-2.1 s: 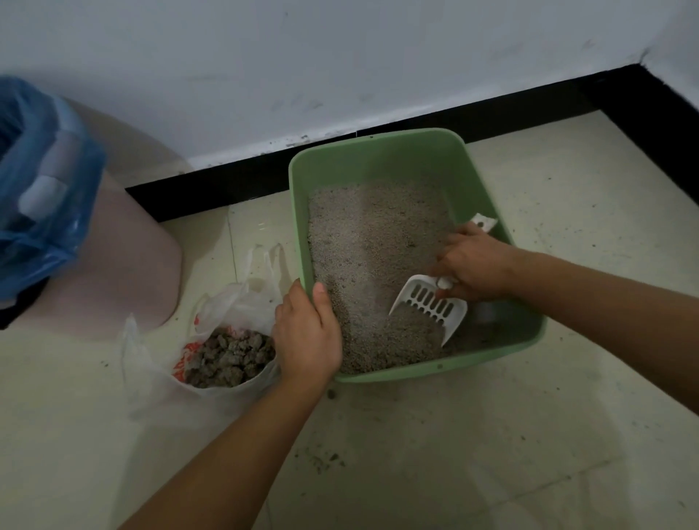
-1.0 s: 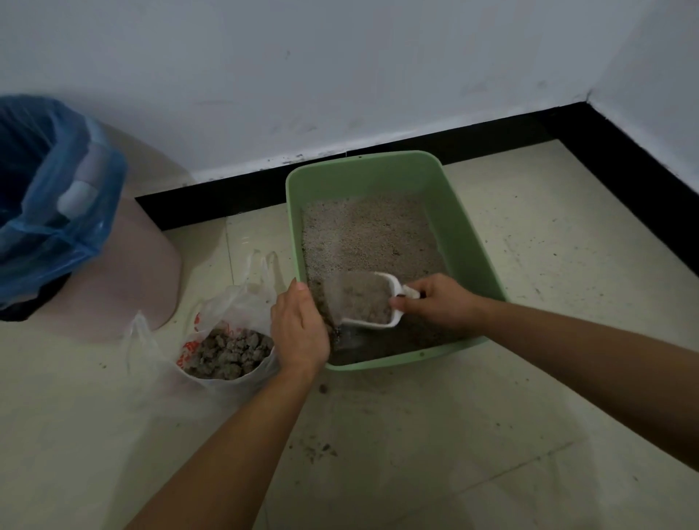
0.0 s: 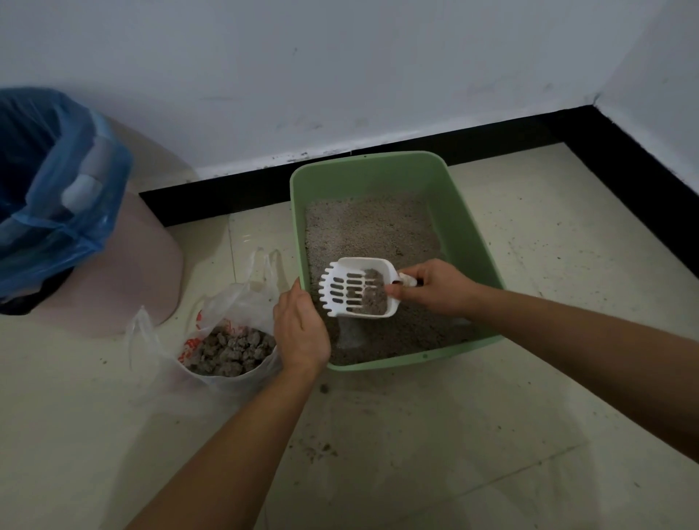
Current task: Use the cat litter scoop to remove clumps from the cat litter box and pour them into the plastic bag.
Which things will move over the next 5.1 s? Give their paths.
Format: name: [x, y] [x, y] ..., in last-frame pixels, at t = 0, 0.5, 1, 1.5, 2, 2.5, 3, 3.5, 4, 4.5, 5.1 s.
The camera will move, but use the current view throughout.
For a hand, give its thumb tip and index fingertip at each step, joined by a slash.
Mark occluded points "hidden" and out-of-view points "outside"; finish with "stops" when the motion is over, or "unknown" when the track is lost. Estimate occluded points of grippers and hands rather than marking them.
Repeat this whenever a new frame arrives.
white slotted litter scoop: [371, 287] [373, 291] [367, 300] [366, 308] [320, 248] [219, 311] [394, 271] [413, 292] [381, 329] [360, 295] [364, 262]
translucent white plastic bag with red print: [221, 348] [221, 348] [221, 348] [221, 348] [247, 350] [239, 353] [220, 351] stops
left hand: [296, 292]/[313, 287] [296, 291]/[315, 287] [297, 291]/[313, 287] [297, 291]/[314, 294] [206, 311]/[165, 284] [147, 347]/[118, 303] [277, 292]/[270, 281] [298, 293]/[313, 321] stops
right hand: [385, 288]/[393, 297] [385, 290]/[387, 293] [382, 299]/[385, 303] [381, 306]/[379, 305] [327, 245]/[338, 245] [251, 302]/[256, 296] [397, 264]/[413, 262] [427, 288]/[438, 288] [375, 327]/[400, 330] [361, 297]/[371, 311] [374, 269]/[383, 281]

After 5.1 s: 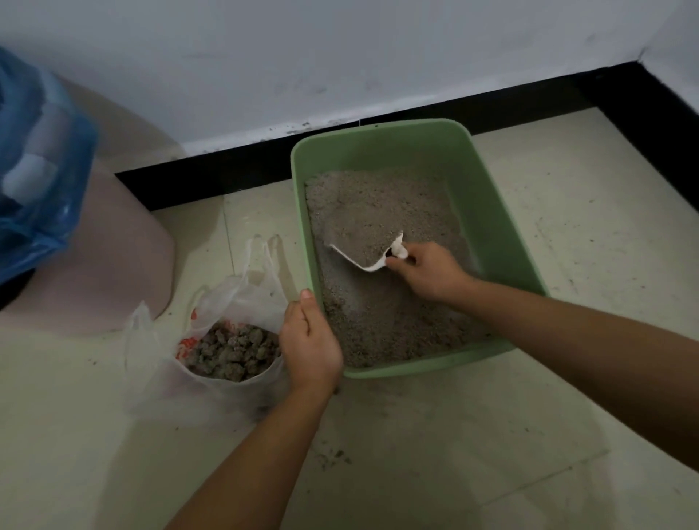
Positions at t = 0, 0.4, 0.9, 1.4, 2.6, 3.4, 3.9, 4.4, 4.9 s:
white slotted litter scoop: [378, 250] [392, 254] [363, 246] [378, 259] [463, 300] [393, 311] [374, 259] [385, 319] [387, 321]
right hand: [389, 258]/[399, 271] [410, 255]/[409, 240] [388, 245]/[367, 217] [397, 255]/[380, 236] [464, 285]/[481, 283] [408, 303]/[422, 303] [382, 254]/[373, 241] [394, 315]/[393, 310] [403, 316]/[399, 317]

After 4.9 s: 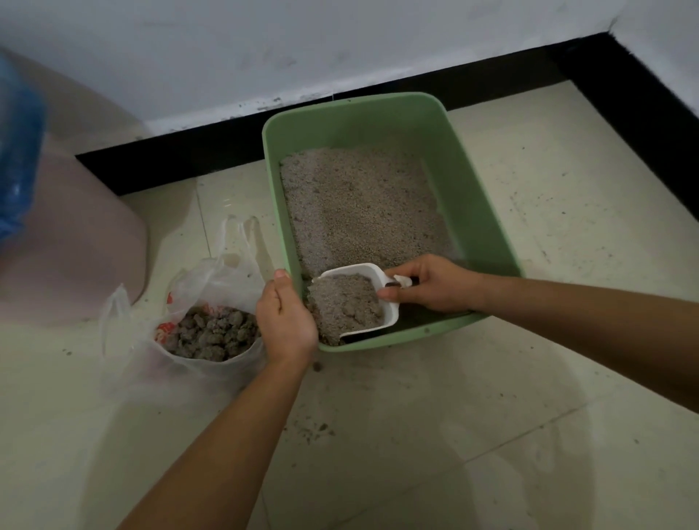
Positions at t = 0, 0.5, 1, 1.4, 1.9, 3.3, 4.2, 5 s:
white slotted litter scoop: [365, 297] [364, 292] [362, 290] [361, 290] [314, 217] [334, 236] [359, 289] [354, 284]
translucent white plastic bag with red print: [201, 331] [201, 331] [201, 331] [201, 331] [232, 331] [195, 334] stops
left hand: [280, 272]/[291, 304] [279, 271]/[291, 304] [280, 272]/[295, 302] [280, 269]/[297, 301] [209, 328]/[211, 312] [282, 273]/[295, 303] [279, 275]/[290, 276] [280, 279]/[303, 283]
right hand: [380, 291]/[378, 293] [379, 289]/[376, 288] [378, 284]/[374, 283] [378, 284]/[374, 283] [332, 212]/[344, 215] [351, 227]/[350, 217] [373, 284]/[364, 276] [370, 275]/[361, 264]

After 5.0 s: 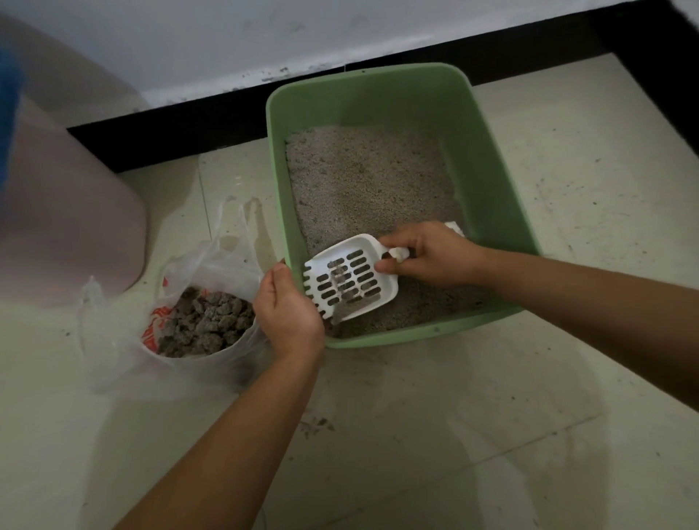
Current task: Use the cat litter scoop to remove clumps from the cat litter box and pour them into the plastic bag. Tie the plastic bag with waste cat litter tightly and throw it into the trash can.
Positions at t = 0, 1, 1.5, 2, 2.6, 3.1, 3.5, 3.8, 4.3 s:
white slotted litter scoop: [360, 275] [372, 281] [373, 256] [371, 262] [352, 229] [176, 294] [255, 245] [507, 153] [555, 257]
translucent white plastic bag with red print: [192, 321] [192, 321] [192, 321] [192, 321] [192, 321] [217, 326] [237, 319] [203, 318] [203, 318]
left hand: [281, 268]/[304, 274] [277, 265]/[300, 267] [276, 265]/[294, 263] [275, 266]/[292, 265] [256, 255]/[278, 261] [114, 334]/[43, 297] [150, 318]/[108, 277] [327, 294]/[299, 261] [390, 285]/[350, 258]
right hand: [378, 267]/[369, 253] [383, 277]/[376, 266] [392, 254]/[389, 255] [389, 258]/[392, 265] [375, 228]/[383, 241] [242, 285]/[250, 281] [268, 246]/[300, 243] [507, 187]/[513, 190] [556, 275]/[562, 281]

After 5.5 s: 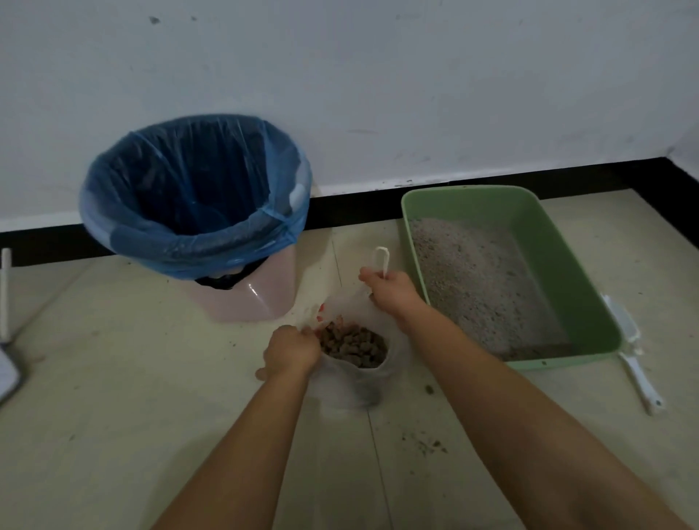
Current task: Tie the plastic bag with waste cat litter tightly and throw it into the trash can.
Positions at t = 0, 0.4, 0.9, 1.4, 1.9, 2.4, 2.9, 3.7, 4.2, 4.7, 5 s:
translucent white plastic bag with red print: [354, 348] [377, 306] [379, 332] [376, 325] [380, 332] [370, 353] [374, 352] [368, 344] [358, 340] [360, 344] [364, 344]
left hand: [305, 324]/[293, 333] [267, 236]/[295, 258] [379, 273]/[377, 255] [340, 261]/[332, 246] [330, 265]/[338, 276] [382, 287]/[379, 287] [367, 287]/[383, 304] [353, 288]/[357, 276] [341, 286]/[341, 276] [333, 281]/[331, 269] [335, 283]/[334, 271]
right hand: [363, 266]/[365, 276] [462, 185]/[439, 212] [374, 276]/[376, 297] [414, 276]/[406, 287] [423, 267]/[416, 283] [383, 311]/[385, 320] [413, 270]/[396, 279] [392, 327]/[388, 325] [378, 291]/[373, 290] [382, 325]/[371, 329] [386, 263]/[366, 278]

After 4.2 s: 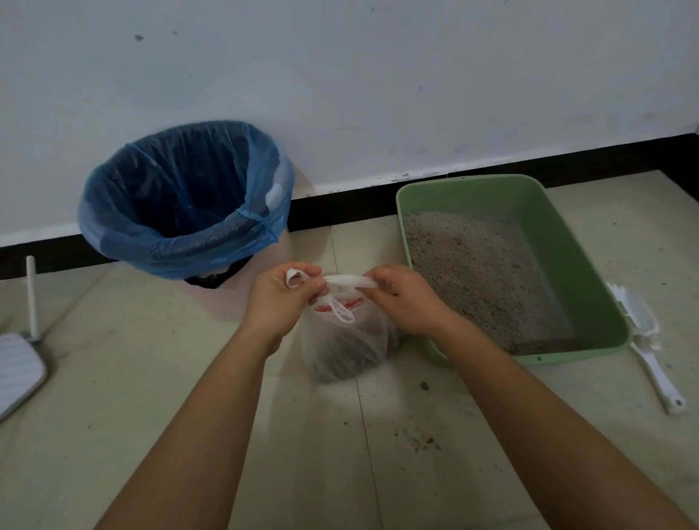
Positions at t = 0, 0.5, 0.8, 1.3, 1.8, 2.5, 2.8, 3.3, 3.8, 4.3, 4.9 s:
translucent white plastic bag with red print: [345, 337] [348, 340] [351, 341] [351, 348] [336, 369] [345, 370] [345, 365] [339, 355] [340, 363] [337, 364] [345, 365]
left hand: [321, 283]/[321, 273] [314, 278]/[313, 266] [316, 280]/[317, 268] [264, 351]/[261, 329] [264, 308]/[276, 300] [303, 342]/[284, 350] [299, 316]/[315, 329] [302, 316]/[311, 312] [332, 334]/[337, 331] [328, 324]/[335, 330] [330, 321]/[344, 333]
right hand: [361, 287]/[358, 287] [365, 321]/[356, 325] [366, 259]/[350, 274] [397, 269]/[383, 270] [383, 247]/[376, 261] [354, 319]/[374, 322] [354, 325]/[354, 328] [354, 312]/[353, 322] [340, 338]/[351, 343] [341, 338]/[337, 336] [372, 263]/[353, 279]

